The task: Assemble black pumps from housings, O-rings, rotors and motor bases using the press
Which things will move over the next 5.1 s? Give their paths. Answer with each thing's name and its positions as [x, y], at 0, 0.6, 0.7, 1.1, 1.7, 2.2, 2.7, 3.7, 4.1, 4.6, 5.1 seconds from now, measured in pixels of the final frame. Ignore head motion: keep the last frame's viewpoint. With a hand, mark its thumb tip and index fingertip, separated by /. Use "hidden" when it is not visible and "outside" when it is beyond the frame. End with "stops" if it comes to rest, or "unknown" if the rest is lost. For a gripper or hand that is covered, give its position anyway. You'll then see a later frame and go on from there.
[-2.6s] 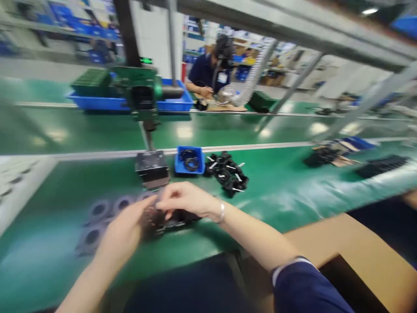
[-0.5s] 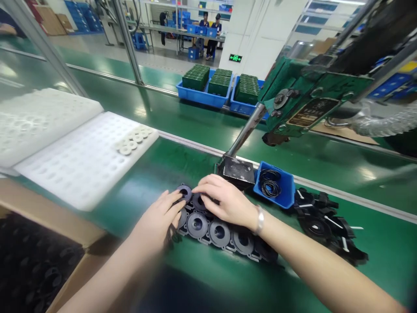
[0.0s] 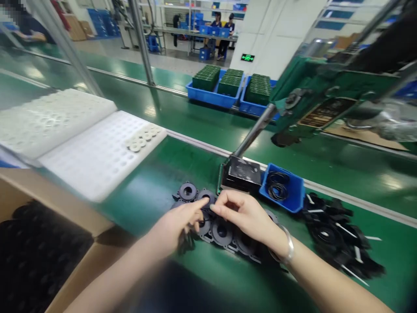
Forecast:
bunch of black O-rings: [186, 239] [190, 238] [191, 239] [190, 241] [195, 240] [207, 242] [212, 245] [214, 246] [229, 242] [230, 252] hidden
left hand: [193, 218]/[206, 201] [200, 218]/[211, 206] [199, 220]/[212, 207] [195, 221]/[209, 211] [197, 216]/[210, 208] [208, 223]/[225, 206] [223, 228]/[229, 215] [218, 225]/[229, 218] [232, 225]/[244, 214] [229, 231]/[252, 230] [228, 233]/[248, 231]
right hand: [213, 205]/[221, 213] [213, 195]/[210, 189] [215, 196]/[206, 191] [216, 199]/[210, 193] [233, 206]/[223, 202] [233, 224]/[237, 227] [229, 201]/[235, 206] [251, 221]/[240, 216] [254, 237]/[255, 240] [256, 211]/[259, 214] [261, 218]/[251, 208]

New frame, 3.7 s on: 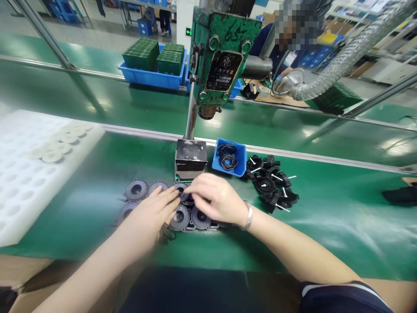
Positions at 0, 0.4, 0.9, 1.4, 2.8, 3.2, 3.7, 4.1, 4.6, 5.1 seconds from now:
bunch of black O-rings: [167, 233] [178, 224] [185, 232] hidden hidden [207, 231] [209, 234] [209, 235] [198, 221] [143, 255]
left hand: [169, 212]/[181, 201] [180, 207]/[192, 193] [183, 212]/[204, 203] [183, 214]/[203, 205] unknown
right hand: [194, 198]/[185, 197] [191, 213]/[199, 213] [206, 185]/[209, 187] [210, 190]/[202, 184] [230, 187]/[234, 195] [228, 185]/[225, 183] [237, 196]/[234, 194] [242, 204]/[232, 204] [207, 232]/[210, 228] [149, 226]/[164, 226]

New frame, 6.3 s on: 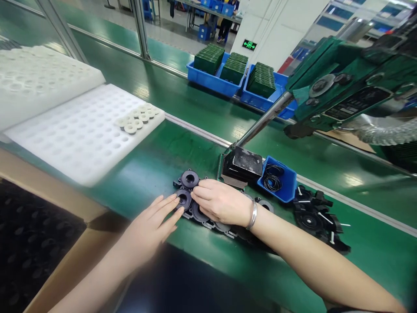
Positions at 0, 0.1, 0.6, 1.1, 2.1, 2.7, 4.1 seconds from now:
bunch of black O-rings: hidden hidden [182, 233] hidden hidden [206, 252] hidden
left hand: [171, 222]/[184, 211] [172, 222]/[184, 211] [188, 216]/[196, 203] [181, 218]/[195, 204] [196, 236]/[207, 221] [207, 229]/[217, 213] [212, 244]/[226, 232]
right hand: [194, 204]/[194, 202] [195, 208]/[195, 207] [189, 250]/[193, 237] [210, 202]/[216, 209] [219, 220]/[222, 220] [223, 257]/[219, 243] [243, 232]/[243, 233]

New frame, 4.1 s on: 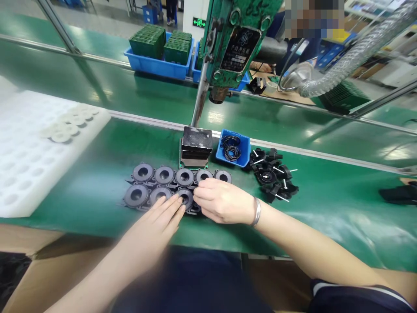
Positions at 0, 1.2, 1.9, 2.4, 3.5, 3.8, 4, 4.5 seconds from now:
left hand: [173, 225]/[185, 210] [181, 212]/[195, 196] [199, 225]/[208, 211] [198, 227]/[210, 211] [220, 222]/[228, 209] [222, 222]/[229, 209] [220, 222]/[229, 210] [215, 224]/[228, 212]
right hand: [197, 205]/[201, 205] [210, 191]/[217, 199] [216, 200]/[211, 195] [228, 211]/[218, 214] [233, 194]/[237, 197] [234, 200]/[226, 193] [236, 200]/[232, 195] [246, 211]/[242, 211]

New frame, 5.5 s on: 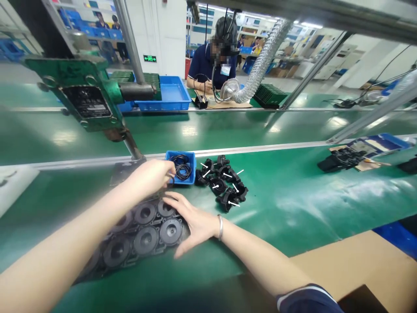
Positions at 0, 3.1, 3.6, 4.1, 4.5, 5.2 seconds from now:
left hand: [166, 178]/[173, 178] outside outside outside [0, 225]/[11, 217] [1, 245]/outside

